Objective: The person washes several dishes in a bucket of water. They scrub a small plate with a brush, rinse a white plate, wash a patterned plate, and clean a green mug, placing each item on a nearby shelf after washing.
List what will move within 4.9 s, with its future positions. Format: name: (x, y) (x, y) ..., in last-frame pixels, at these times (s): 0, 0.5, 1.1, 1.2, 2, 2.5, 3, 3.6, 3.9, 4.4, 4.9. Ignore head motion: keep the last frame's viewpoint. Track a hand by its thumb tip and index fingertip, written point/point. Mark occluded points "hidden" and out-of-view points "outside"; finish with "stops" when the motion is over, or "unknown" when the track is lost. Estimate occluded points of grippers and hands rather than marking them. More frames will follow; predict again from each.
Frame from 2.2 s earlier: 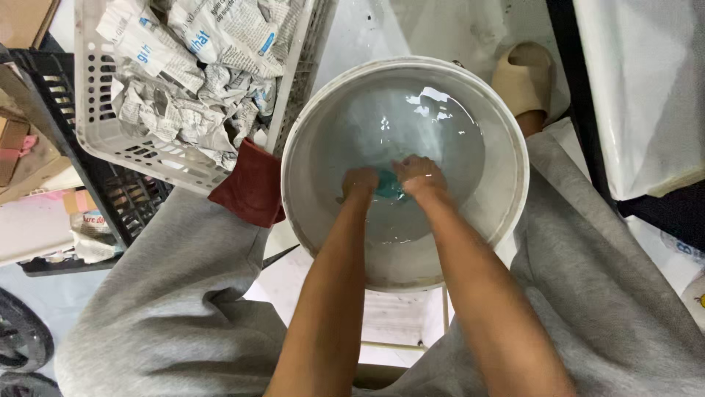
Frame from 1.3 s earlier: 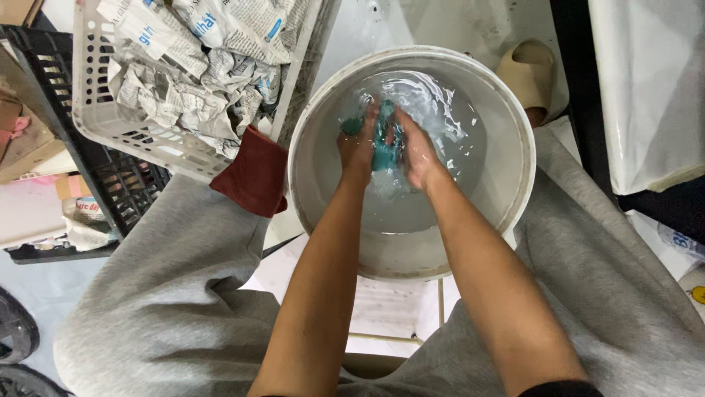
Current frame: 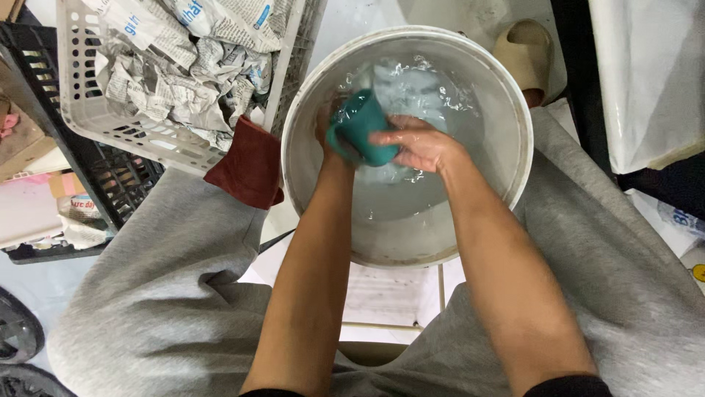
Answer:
teal green mug: (361, 128) (382, 102) (403, 104) (406, 107) (386, 138) (384, 136) (368, 116) (373, 126) (384, 120) (380, 119) (399, 112)
left hand: (333, 97)/(347, 89) (341, 93)/(366, 87) (390, 115)/(392, 90) (393, 119)/(392, 102) (358, 116)/(370, 124) (364, 106)/(358, 111) (346, 110)/(364, 123) (365, 111)/(371, 114) (362, 108)/(384, 115) (359, 105)/(382, 114) (388, 113)/(405, 123)
right hand: (375, 136)/(372, 121) (375, 105)/(389, 99) (422, 85)/(394, 103) (420, 84)/(394, 106) (388, 118)/(412, 113) (377, 129)/(390, 130) (377, 125)/(379, 121) (370, 158)/(371, 147) (372, 150)/(373, 145) (367, 147)/(372, 142) (385, 134)/(393, 136)

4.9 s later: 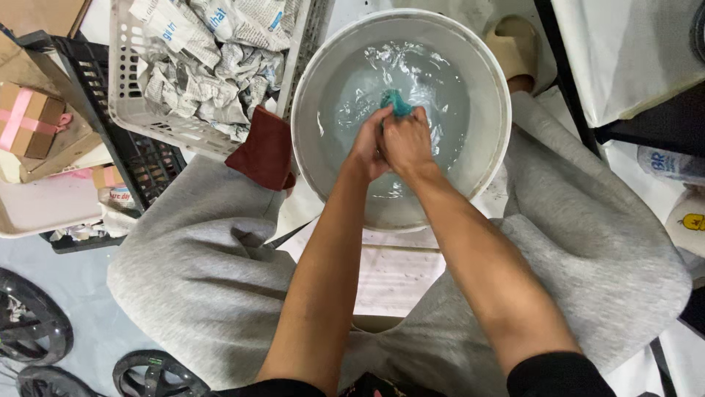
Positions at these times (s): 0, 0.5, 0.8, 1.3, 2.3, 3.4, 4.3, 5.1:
teal green mug: (397, 110) (371, 114) (389, 125) (379, 136) (395, 124) (394, 134) (388, 131) (378, 109)
left hand: (386, 110)/(402, 120) (373, 125)/(377, 122) (380, 140)/(378, 131) (376, 144)/(374, 134) (367, 120)/(359, 128) (379, 107)/(372, 135) (373, 103)/(384, 112) (366, 84)/(383, 90)
right hand: (385, 131)/(392, 133) (383, 136)/(381, 101) (403, 135)/(405, 119) (402, 145)/(393, 123) (411, 101)/(411, 117) (415, 107)/(407, 111) (406, 104)/(406, 121) (372, 137)/(377, 121)

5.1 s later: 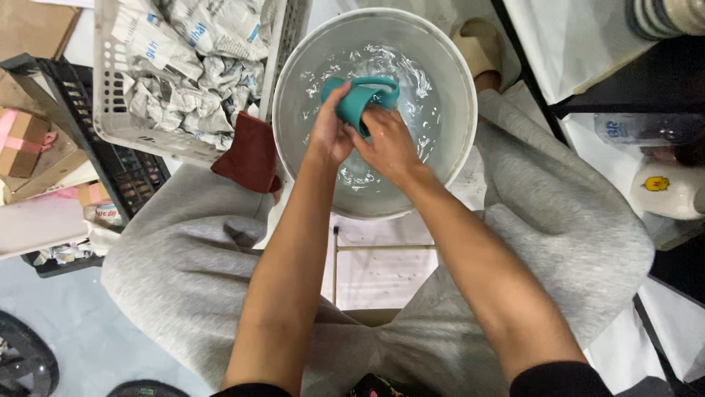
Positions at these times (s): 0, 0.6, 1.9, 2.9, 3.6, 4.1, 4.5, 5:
teal green mug: (355, 105) (336, 77) (331, 100) (333, 122) (355, 131) (360, 145) (355, 122) (362, 144)
left hand: (342, 83)/(360, 89) (340, 44)/(323, 24) (375, 111)/(331, 38) (341, 92)/(325, 85) (376, 108)/(352, 80) (382, 123)/(357, 110) (371, 114)/(347, 96) (334, 151)/(356, 87)
right hand: (351, 129)/(354, 114) (395, 134)/(388, 121) (388, 103)/(389, 55) (398, 143)/(380, 86) (395, 154)/(389, 137) (386, 176)/(388, 166) (388, 155)/(383, 138) (374, 137)/(392, 151)

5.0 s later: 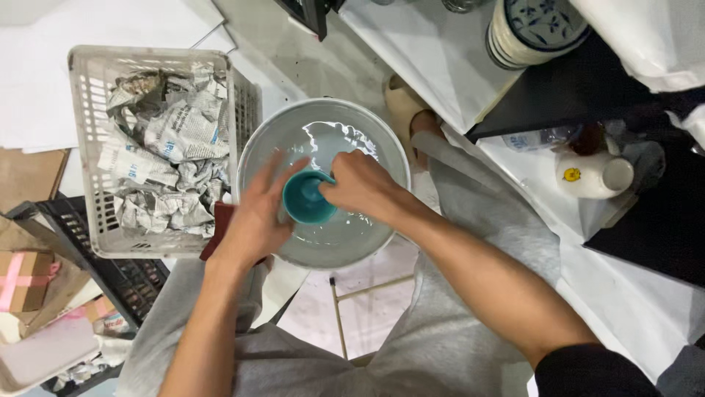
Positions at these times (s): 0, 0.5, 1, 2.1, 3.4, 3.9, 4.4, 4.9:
teal green mug: (310, 197) (237, 174) outside outside stops
left hand: (293, 207)/(296, 153) (283, 185)/(254, 166) outside outside outside outside outside outside
right hand: (327, 187)/(347, 193) (328, 175)/(338, 161) (313, 223)/(307, 202) (670, 99)/outside outside outside outside outside

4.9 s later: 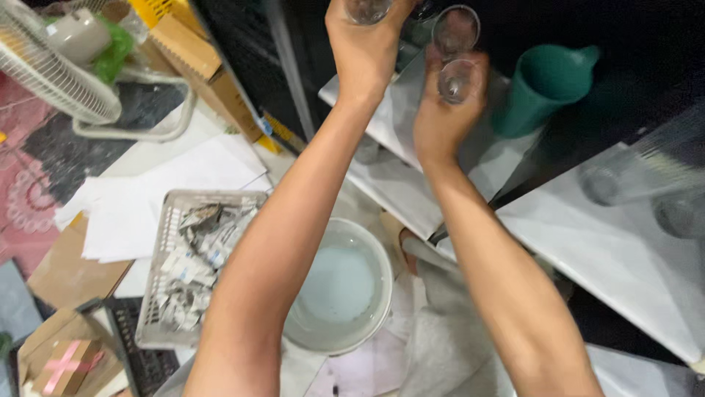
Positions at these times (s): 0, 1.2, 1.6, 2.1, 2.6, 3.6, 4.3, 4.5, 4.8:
pair of small clear stemmed glasses: (372, 9) (312, 249) (317, 253) (325, 253) hidden hidden hidden hidden hidden
pair of small clear stemmed glasses: (456, 57) (327, 235) (329, 239) (334, 241) hidden hidden hidden hidden hidden
small clear stemmed glass: hidden hidden hidden hidden hidden (340, 250) (333, 267) (340, 254) (326, 244)
left hand: outside (326, 247)/(322, 239) (329, 249)/(325, 243) (332, 246)/(324, 244) (338, 252)/(328, 250) (351, 260)/(343, 245) (335, 276)/(335, 260) (342, 264)/(342, 251) (336, 258)/(336, 242)
right hand: (430, 53)/(446, 70) (335, 244)/(339, 233) (334, 246)/(336, 239) (336, 235)/(342, 240) (344, 249)/(350, 252) (351, 251)/(352, 248) (345, 263)/(346, 254) (346, 266)/(343, 251) (328, 259)/(328, 250)

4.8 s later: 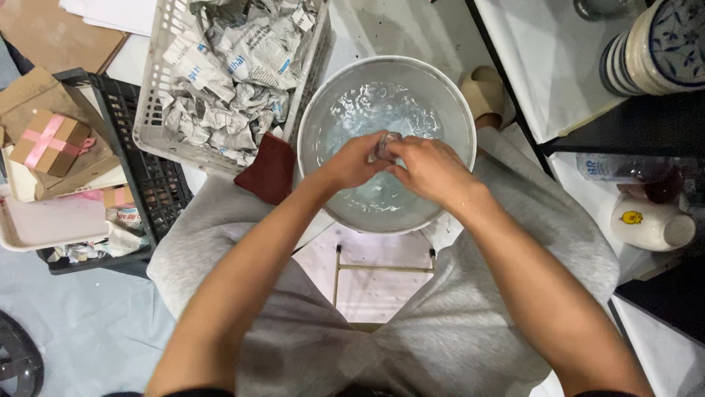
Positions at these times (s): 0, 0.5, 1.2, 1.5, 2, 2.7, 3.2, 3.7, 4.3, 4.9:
small clear stemmed glass: (384, 148) (364, 143) (371, 133) (375, 146) (376, 148) (381, 129) (384, 145) (382, 150) (388, 135) (387, 137)
left hand: (387, 166)/(392, 147) (366, 160)/(368, 131) (371, 157)/(369, 126) (371, 166)/(371, 140) (369, 167)/(371, 142) (386, 145)/(374, 138) (389, 166)/(387, 148) (385, 134)/(399, 154) (386, 147)/(392, 139) (380, 123)/(399, 128)
right hand: (390, 170)/(390, 157) (375, 158)/(372, 148) (378, 145)/(381, 135) (387, 142)/(382, 131) (384, 139)/(387, 135) (386, 129)/(383, 133) (387, 113)/(395, 138) (401, 100)/(403, 134) (397, 97)/(401, 128) (402, 101)/(401, 128)

